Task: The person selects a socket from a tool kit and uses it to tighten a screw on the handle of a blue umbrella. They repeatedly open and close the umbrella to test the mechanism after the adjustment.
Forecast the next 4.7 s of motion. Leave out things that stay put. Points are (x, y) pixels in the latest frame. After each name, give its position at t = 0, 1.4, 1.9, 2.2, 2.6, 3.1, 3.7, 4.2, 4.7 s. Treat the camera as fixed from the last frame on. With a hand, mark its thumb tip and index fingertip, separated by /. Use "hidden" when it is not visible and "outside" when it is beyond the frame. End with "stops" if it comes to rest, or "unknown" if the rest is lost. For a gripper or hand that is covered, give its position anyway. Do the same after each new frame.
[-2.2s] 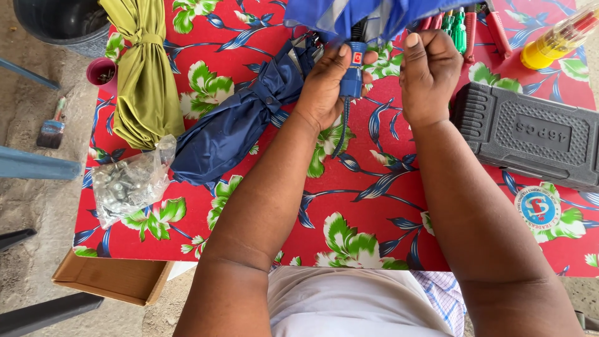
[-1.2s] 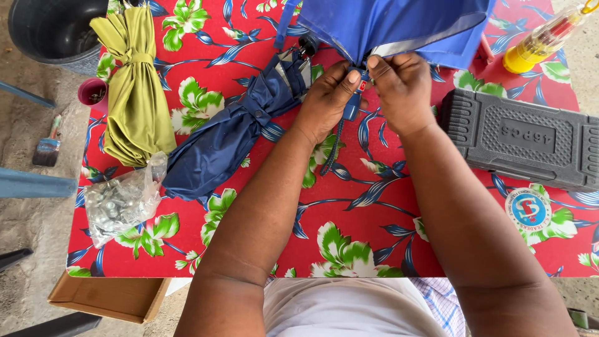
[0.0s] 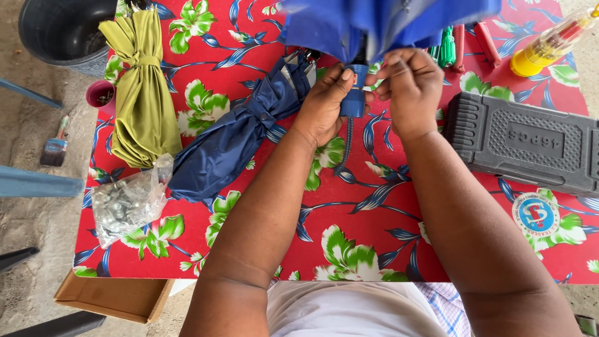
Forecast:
bright blue umbrella with silver lining: (367, 24) outside outside outside outside outside outside (408, 9) (370, 8)
left hand: (350, 70)/(362, 69) (356, 77)/(356, 41) (359, 84)/(359, 43) (360, 85)/(356, 38) (389, 85)/(392, 59) outside outside (407, 84)/(416, 78) (377, 51)/(386, 57)
right hand: (398, 55)/(389, 63) (354, 98)/(362, 50) (390, 15)/(382, 1) (384, 13)/outside (406, 130)/(396, 107) (419, 137)/(407, 121) (426, 119)/(415, 124) (428, 114)/(415, 114) (414, 117)/(404, 118)

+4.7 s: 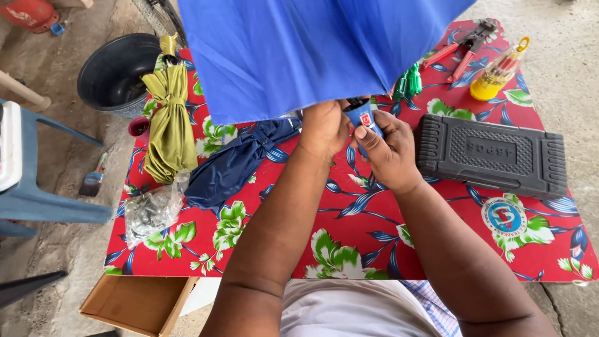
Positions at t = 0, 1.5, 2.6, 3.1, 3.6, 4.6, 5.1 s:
bright blue umbrella with silver lining: (323, 54) (332, 42) (334, 51) (333, 55) (321, 52) (313, 52) (324, 53)
left hand: (338, 84)/(344, 89) (327, 117)/(324, 100) (332, 128)/(334, 114) (334, 127)/(335, 112) (323, 120)/(317, 104) (309, 105)/(319, 99) (317, 108)/(326, 105)
right hand: (358, 129)/(355, 132) (345, 96)/(347, 93) (340, 89)/(338, 91) (332, 84)/(333, 85) (341, 81)/(345, 90) (343, 84)/(339, 85) (342, 85)/(338, 88)

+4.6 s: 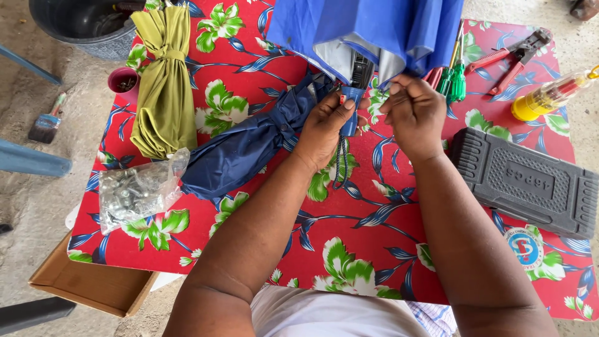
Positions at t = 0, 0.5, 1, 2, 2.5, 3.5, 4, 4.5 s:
bright blue umbrella with silver lining: (370, 39) (381, 43) (381, 46) (377, 44) (382, 45) (395, 53) (391, 51) (389, 55)
left hand: (351, 102)/(361, 96) (359, 106)/(366, 103) (355, 103)/(366, 101) (358, 106)/(366, 104) (362, 112)/(371, 103) (369, 116)/(374, 112) (356, 107)/(365, 103) (358, 108)/(369, 103)
right hand: (397, 86)/(389, 85) (394, 86)/(387, 88) (403, 76)/(402, 92) (400, 72)/(404, 83) (396, 77)/(393, 77) (403, 78)/(393, 81) (398, 82)/(397, 84) (382, 86)/(376, 90)

